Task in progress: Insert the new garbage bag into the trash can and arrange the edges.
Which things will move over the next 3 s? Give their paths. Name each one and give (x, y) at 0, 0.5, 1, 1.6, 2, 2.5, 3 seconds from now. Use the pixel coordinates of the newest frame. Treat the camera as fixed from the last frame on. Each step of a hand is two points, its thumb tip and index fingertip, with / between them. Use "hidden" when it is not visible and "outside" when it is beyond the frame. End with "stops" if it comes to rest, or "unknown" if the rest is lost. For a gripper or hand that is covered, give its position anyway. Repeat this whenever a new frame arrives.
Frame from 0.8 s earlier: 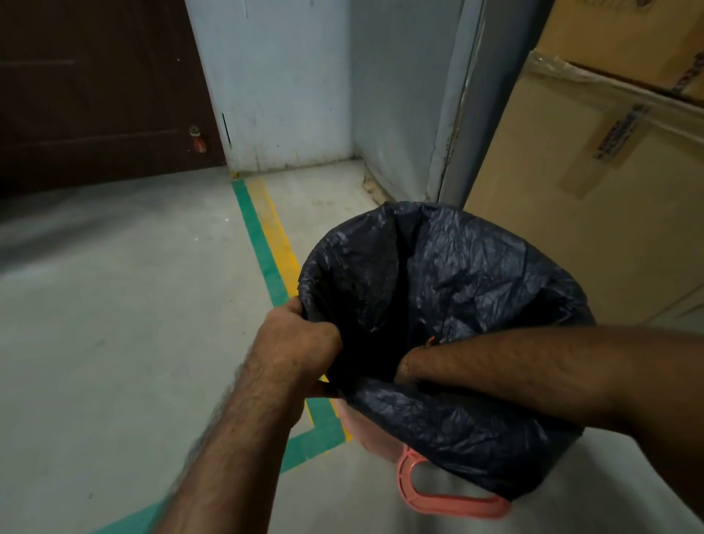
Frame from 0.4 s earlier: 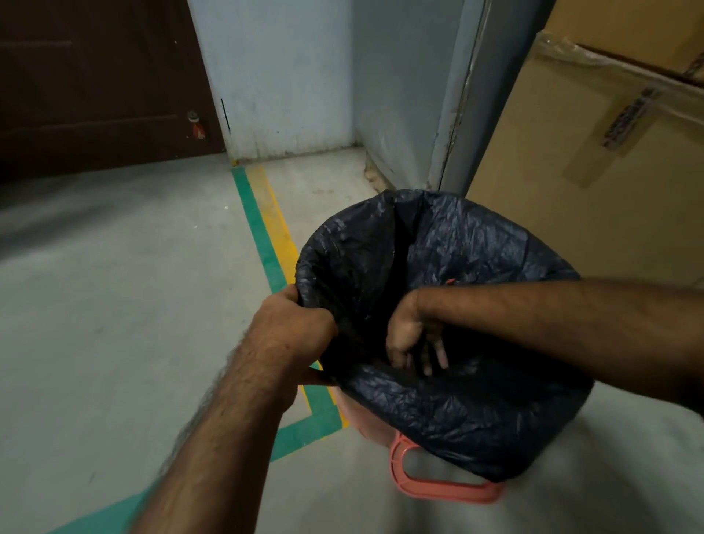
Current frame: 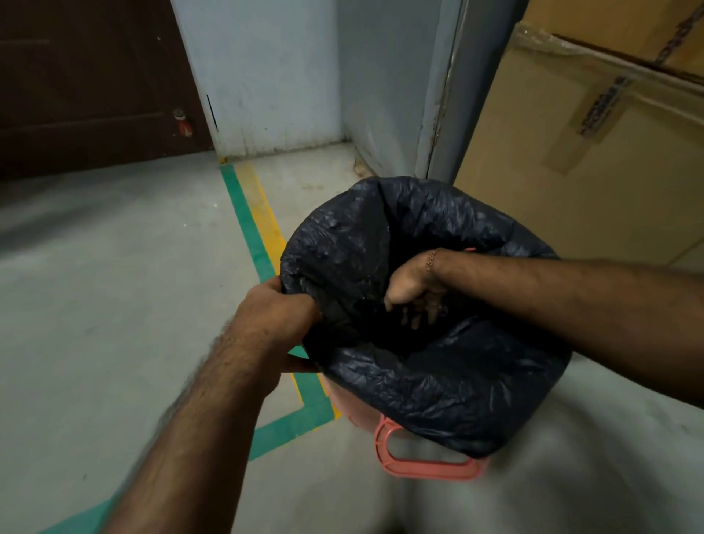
pink plastic trash can: (411, 350) (411, 346) (425, 357) (426, 344) stops
left hand: (314, 318)/(320, 287) (332, 271)/(322, 289) (349, 289)/(360, 296) (321, 347)/(335, 335) (321, 347)/(335, 328) (317, 347)/(326, 320) (343, 294)/(309, 300)
right hand: (390, 313)/(401, 322) (351, 305)/(346, 309) (540, 382)/(572, 437) (514, 364)/(511, 354) (525, 351)/(529, 346) (537, 344)/(538, 335) (541, 332)/(537, 325)

